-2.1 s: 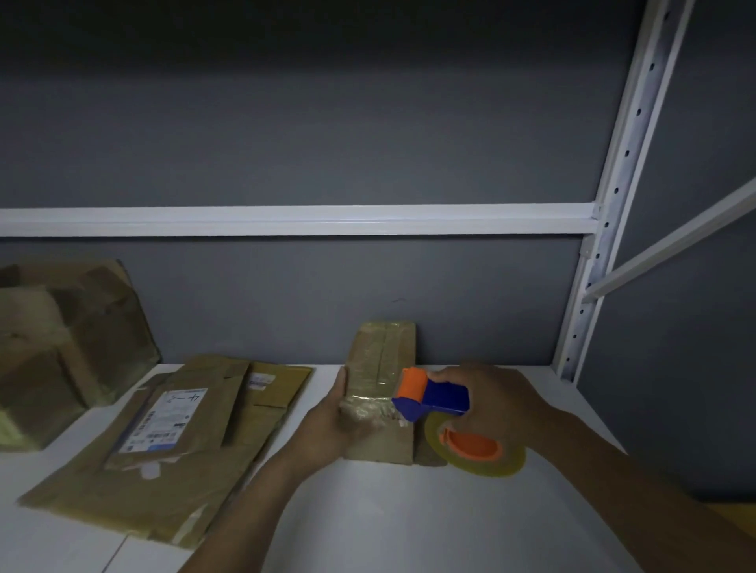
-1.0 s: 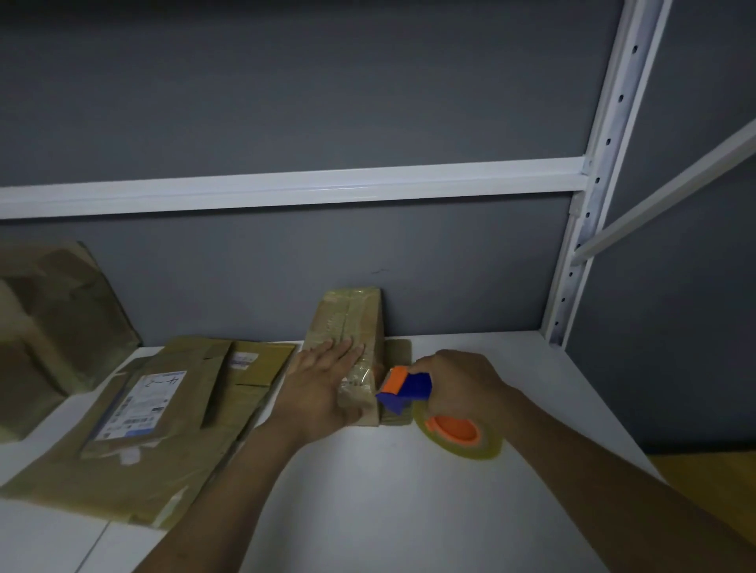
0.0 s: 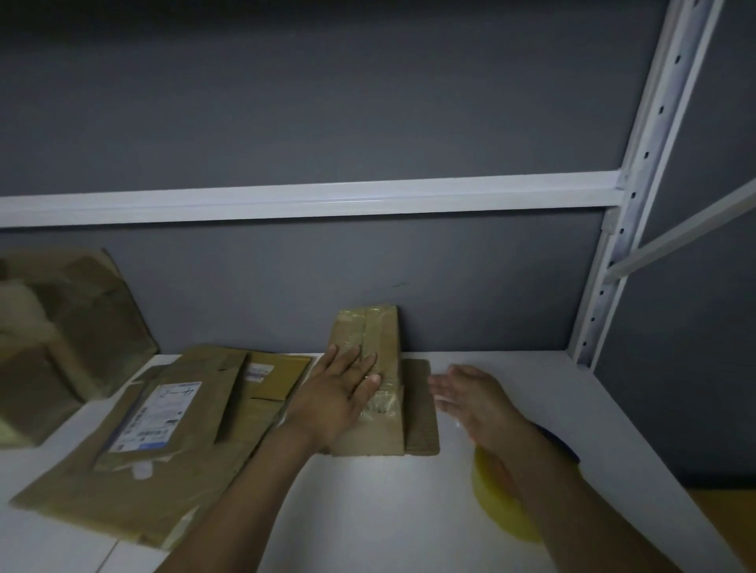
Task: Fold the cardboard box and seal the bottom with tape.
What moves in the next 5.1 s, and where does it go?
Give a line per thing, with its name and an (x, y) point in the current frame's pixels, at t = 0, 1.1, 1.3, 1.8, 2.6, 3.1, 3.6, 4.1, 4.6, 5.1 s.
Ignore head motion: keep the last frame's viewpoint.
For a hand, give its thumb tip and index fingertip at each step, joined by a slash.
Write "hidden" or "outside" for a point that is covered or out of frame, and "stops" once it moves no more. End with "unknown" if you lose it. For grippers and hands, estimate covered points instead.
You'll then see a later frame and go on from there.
brown cardboard box with clear tape: (369, 384) (373, 391) (372, 390) (371, 390) (372, 392) (372, 454) (373, 453) (373, 453) (371, 391) (374, 428)
left hand: (386, 373)/(375, 344) (320, 418)/(354, 380) (338, 419)/(349, 383) (364, 397)/(344, 390) (355, 405)/(356, 377) (381, 419)/(361, 365) (345, 396)/(287, 371) (284, 393)/(295, 409) (304, 395)/(284, 386) (294, 475)/(305, 461)
right hand: (439, 374)/(439, 375) (412, 412)/(394, 367) (403, 412)/(392, 369) (382, 386)/(395, 376) (388, 395)/(390, 368) (410, 376)/(394, 357) (397, 389)/(433, 351) (453, 379)/(443, 388) (440, 374)/(452, 379) (469, 425)/(453, 426)

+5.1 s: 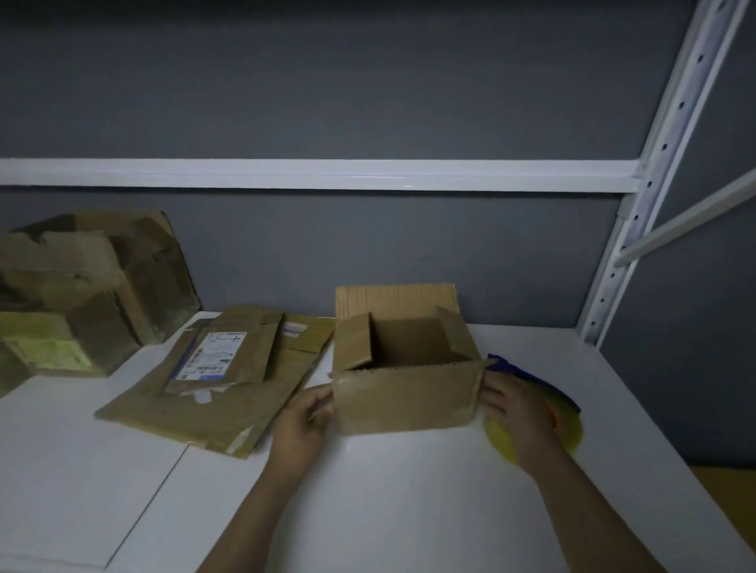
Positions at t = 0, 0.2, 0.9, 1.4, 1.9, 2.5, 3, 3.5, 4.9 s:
brown cardboard box with clear tape: (405, 369) (403, 372) (404, 370) (404, 369) (386, 348) (254, 346) (118, 417) (64, 418) outside
left hand: (336, 403)/(347, 390) (319, 343)/(335, 355) (346, 323)/(356, 328) (358, 361)/(333, 290) (359, 340)/(348, 335) (64, 385)/(56, 385) outside outside outside
right hand: (487, 371)/(473, 372) (471, 338)/(463, 349) (475, 340)/(460, 338) (462, 346)/(462, 320) (458, 319)/(460, 307) (210, 341)/(225, 326) outside outside outside

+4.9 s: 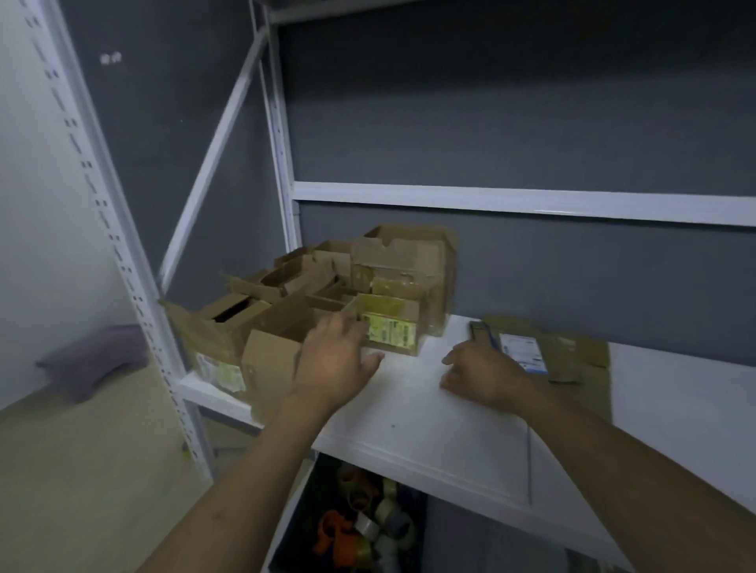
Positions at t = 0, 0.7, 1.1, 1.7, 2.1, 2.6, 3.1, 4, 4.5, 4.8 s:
brown cardboard box with clear tape: (289, 360) (294, 379) (294, 379) (294, 379) hidden hidden hidden hidden hidden hidden
small blue-striped cardboard box: (528, 354) (527, 354) (533, 359) (600, 340) (737, 373) outside outside outside outside outside
left hand: (382, 348)/(366, 319) (533, 373)/(520, 345) (524, 355)/(512, 335) (588, 316)/(585, 321) (730, 336)/(754, 353) outside outside (729, 381)/(739, 335) outside outside/(734, 357)
right hand: (439, 378)/(441, 369) (568, 384)/(563, 360) (571, 363)/(580, 356) (636, 345)/(642, 329) outside/(741, 343) outside outside outside outside outside

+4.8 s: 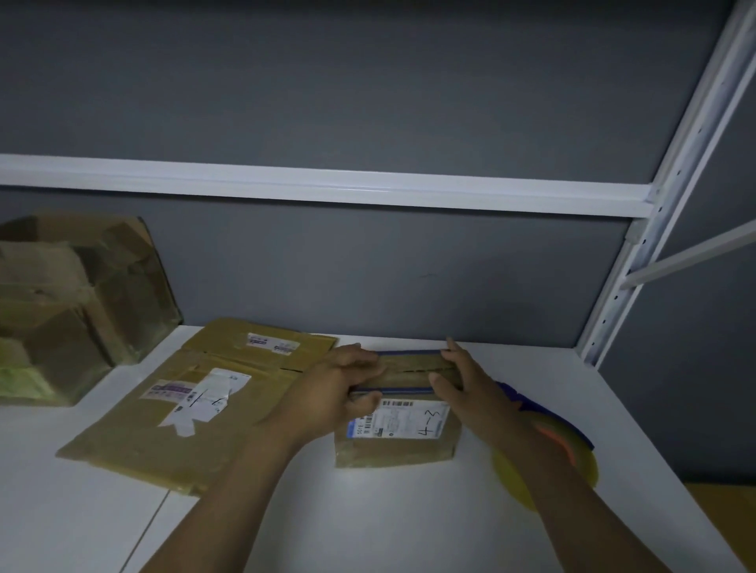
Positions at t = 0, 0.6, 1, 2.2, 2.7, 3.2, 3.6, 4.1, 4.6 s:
blue and orange tape dispenser: (548, 447) (533, 450) (529, 442) (446, 332) (443, 336) (445, 360) (450, 370) (432, 374) (430, 374)
small blue-striped cardboard box: (399, 408) (401, 406) (410, 410) (396, 412) (396, 412) (396, 412) (396, 412) (396, 412) (389, 421)
left hand: (385, 395)/(381, 364) (434, 403)/(409, 352) (451, 404)/(410, 342) (389, 286)/(392, 301) (329, 294)/(333, 302) (345, 358)/(343, 368) (344, 370)/(345, 377) (337, 392)/(341, 402) (347, 376)/(359, 378)
right hand: (432, 373)/(440, 343) (523, 409)/(531, 382) (558, 441)/(570, 444) (445, 334)/(439, 266) (452, 335)/(430, 276) (432, 350)/(409, 303) (430, 363)/(405, 322) (396, 375)/(373, 336) (397, 375)/(375, 339)

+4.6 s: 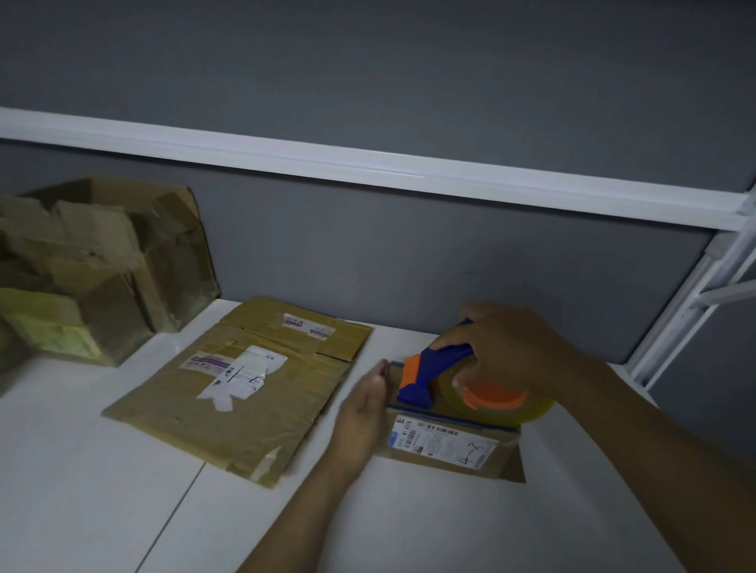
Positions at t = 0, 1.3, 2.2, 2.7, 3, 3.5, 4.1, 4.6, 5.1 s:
blue and orange tape dispenser: (478, 378) (542, 383) (573, 445) (616, 496) (587, 489) (578, 480) (603, 487) stops
small blue-striped cardboard box: (446, 428) (453, 416) (461, 401) (459, 403) (466, 405) (444, 415) (454, 430) (429, 424) (417, 419)
left hand: (393, 371)/(401, 374) (431, 410)/(417, 357) (487, 441)/(472, 362) (483, 437)/(476, 369) (483, 430)/(480, 366) (482, 432)/(465, 370) (493, 437)/(474, 373) (476, 447)/(463, 370) (404, 424)/(396, 365)
right hand: (447, 377)/(424, 336) (504, 372)/(485, 350) (542, 433)/(527, 387) (587, 493)/(574, 436) (544, 467)/(535, 427) (540, 431)/(548, 424) (511, 404)/(482, 406) (492, 407)/(453, 422) (460, 397)/(461, 387)

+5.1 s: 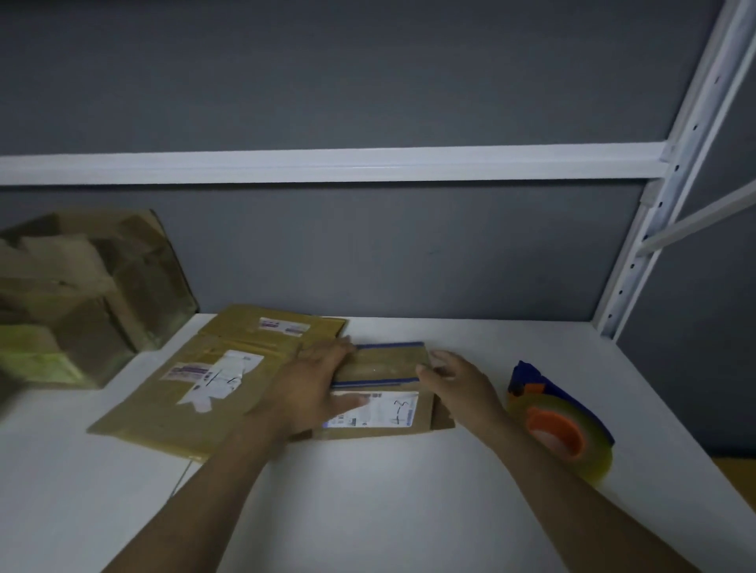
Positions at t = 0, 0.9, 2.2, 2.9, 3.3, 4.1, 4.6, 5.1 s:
blue and orange tape dispenser: (558, 425) (544, 428) (542, 386) (525, 408) (484, 407) (518, 421) (527, 414) (532, 428)
small blue-striped cardboard box: (378, 390) (431, 372) (431, 371) (431, 371) (411, 365) stops
left hand: (368, 397)/(359, 346) (452, 382)/(441, 339) (406, 342)/(409, 356) (396, 363)/(372, 339) (431, 424)/(412, 338) (423, 423)/(419, 347) (435, 419)/(421, 338) (419, 427)/(414, 350)
right hand: (419, 366)/(423, 357) (566, 422)/(580, 428) (528, 392)/(517, 330) (513, 411)/(498, 355) (473, 408)/(464, 351) (491, 417)/(474, 365) (514, 388)/(513, 368) (441, 354)/(419, 359)

